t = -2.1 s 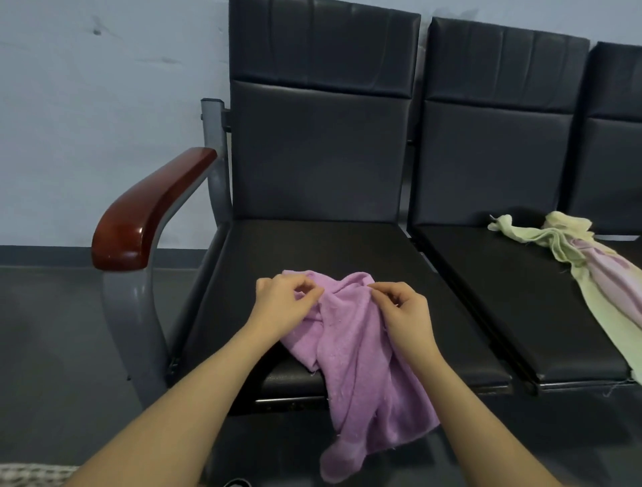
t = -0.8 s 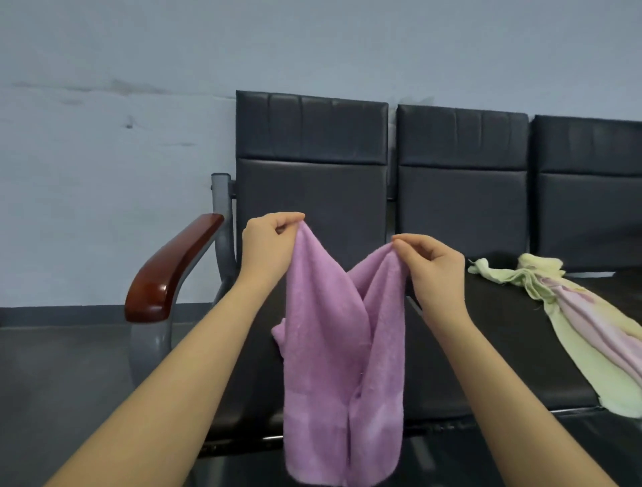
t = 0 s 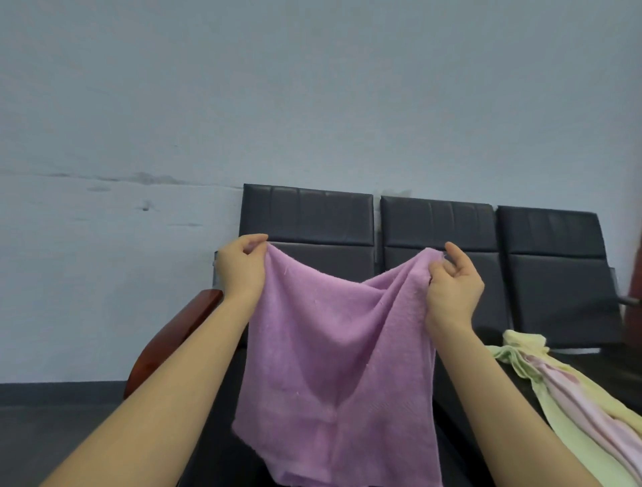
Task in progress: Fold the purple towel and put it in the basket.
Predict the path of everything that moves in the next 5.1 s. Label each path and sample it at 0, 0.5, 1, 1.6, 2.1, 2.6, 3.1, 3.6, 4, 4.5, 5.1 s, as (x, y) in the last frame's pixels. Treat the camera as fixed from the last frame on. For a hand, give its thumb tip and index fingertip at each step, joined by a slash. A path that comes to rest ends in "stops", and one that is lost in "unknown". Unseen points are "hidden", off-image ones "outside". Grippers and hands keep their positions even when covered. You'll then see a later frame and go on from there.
purple towel: (339, 372) (339, 363) (340, 395) (334, 442) (334, 413) (333, 314) (331, 424) (329, 441) (328, 444) (324, 436) (330, 448)
left hand: (258, 241)/(264, 234) (252, 261)/(258, 238) (253, 283)/(253, 263) (249, 337)/(249, 342) (257, 318)/(262, 320) (255, 278)/(257, 277) (244, 399)/(242, 405) (281, 387)/(278, 378) (278, 364)/(276, 361) (270, 363)/(266, 363) (268, 364)/(267, 365)
right hand: (436, 259)/(448, 240) (443, 274)/(442, 261) (438, 302)/(434, 280) (423, 338)/(419, 338) (406, 319)/(401, 320) (409, 284)/(409, 277) (415, 389)/(410, 390) (380, 385)/(380, 388) (379, 371)/(379, 373) (377, 365)/(374, 366) (396, 371)/(393, 370)

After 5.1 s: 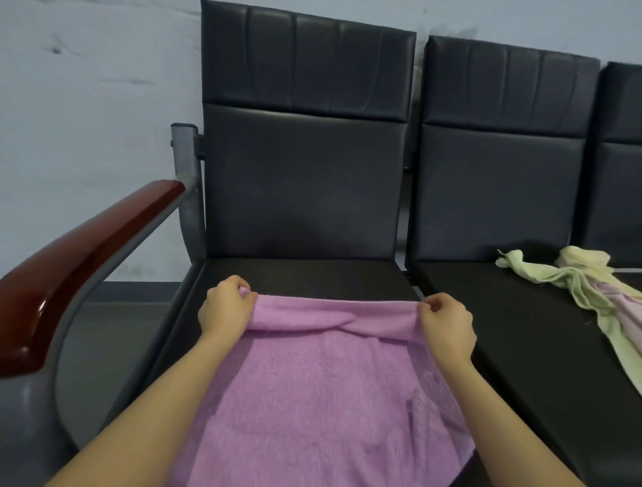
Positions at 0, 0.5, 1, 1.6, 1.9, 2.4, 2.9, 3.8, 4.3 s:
purple towel: (329, 397) (329, 393) (327, 394) (324, 388) (333, 365) (344, 359) (353, 355) (347, 236) (346, 296)
left hand: (247, 287)/(247, 288) (255, 289)/(252, 291) (251, 301)/(249, 297) (227, 252)/(221, 256) (194, 197)/(195, 205) (141, 143)/(154, 149) (121, 86)/(119, 108) (222, 95)/(225, 111) (206, 233)/(207, 245)
right hand: (427, 303)/(422, 301) (418, 310)/(417, 311) (408, 317)/(405, 310) (442, 279)/(432, 271) (504, 226)/(490, 219) (610, 189)/(581, 184) outside/(624, 150) (501, 135)/(499, 130) (495, 251)/(496, 244)

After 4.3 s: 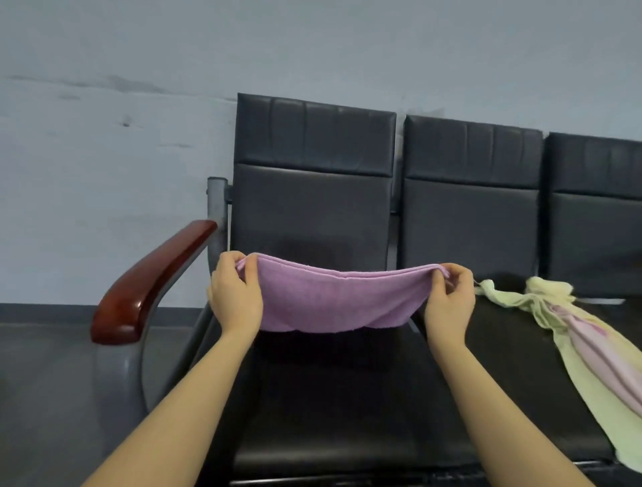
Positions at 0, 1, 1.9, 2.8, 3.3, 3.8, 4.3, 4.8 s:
purple towel: (339, 299) (336, 358) (328, 355) (311, 398) (301, 397) (293, 399) (350, 402) (345, 398)
left hand: (249, 255)/(249, 263) (267, 302)/(264, 307) (311, 341)/(305, 324) (249, 364)/(238, 352) (231, 357)/(234, 338) (273, 337)/(277, 327) (354, 331)/(360, 330) (332, 365)/(330, 364)
right hand: (439, 270)/(440, 266) (412, 314)/(408, 311) (337, 343)/(341, 327) (313, 382)/(310, 363) (292, 381)/(290, 358) (308, 375)/(301, 364) (378, 375)/(368, 372) (371, 357)/(374, 344)

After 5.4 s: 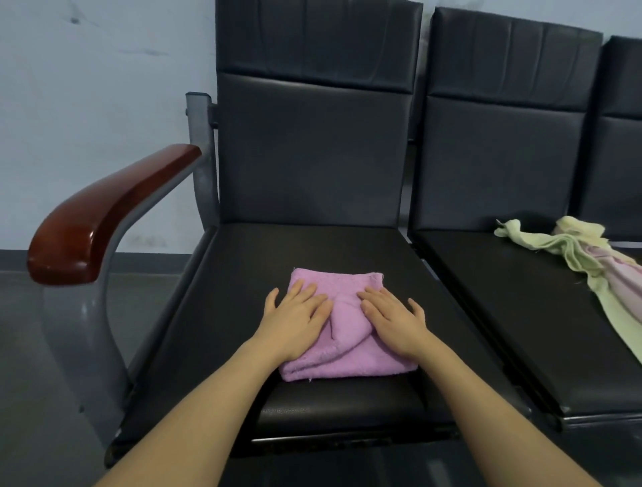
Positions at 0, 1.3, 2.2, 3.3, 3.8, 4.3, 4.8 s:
purple towel: (346, 326) (342, 325) (345, 318) (353, 337) (349, 309) (352, 307) (347, 318)
left hand: (326, 303)/(329, 291) (325, 381)/(326, 367) (342, 372)/(322, 363) (312, 310)/(295, 271) (315, 265)/(297, 239) (316, 284)/(315, 265) (311, 288)/(308, 264)
right hand: (366, 301)/(356, 291) (372, 368)/(370, 356) (367, 349)/(358, 347) (400, 335)/(403, 329) (392, 291)/(405, 273) (393, 292)/(392, 287) (390, 304)/(389, 305)

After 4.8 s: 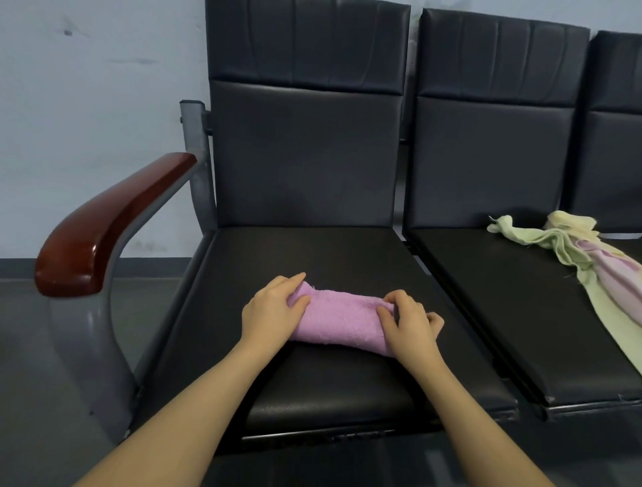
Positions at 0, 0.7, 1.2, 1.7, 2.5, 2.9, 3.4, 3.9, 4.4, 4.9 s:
purple towel: (341, 319) (324, 329) (323, 338) (322, 353) (75, 381) outside outside outside outside outside
left hand: (305, 291)/(303, 268) (282, 294)/(283, 289) (282, 302)/(285, 299) (286, 319)/(289, 305) (19, 290)/(24, 246) outside outside outside outside outside
right hand: (382, 304)/(382, 305) (372, 308)/(370, 310) (365, 322)/(361, 305) (362, 339)/(358, 309) (195, 305)/(175, 289) outside outside outside outside outside

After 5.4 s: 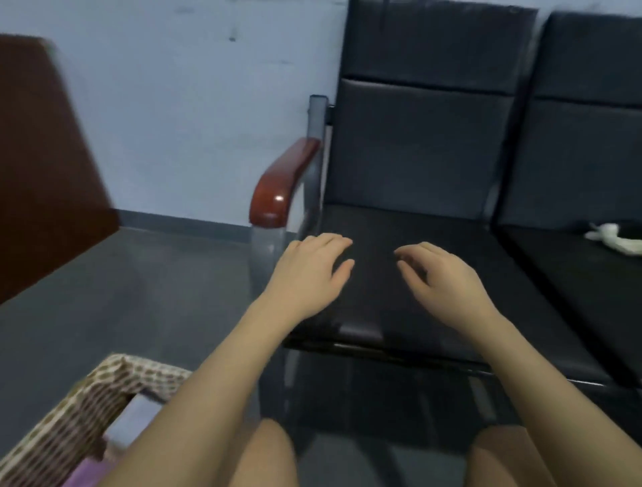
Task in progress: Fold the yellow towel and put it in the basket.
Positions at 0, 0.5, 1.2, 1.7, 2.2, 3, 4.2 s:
light green towel: (617, 239) (617, 239) (617, 239) outside outside outside outside
left hand: (354, 258)/(354, 234) (620, 272)/(617, 257) outside outside outside outside outside
right hand: (400, 262)/(394, 249) outside outside outside outside outside outside

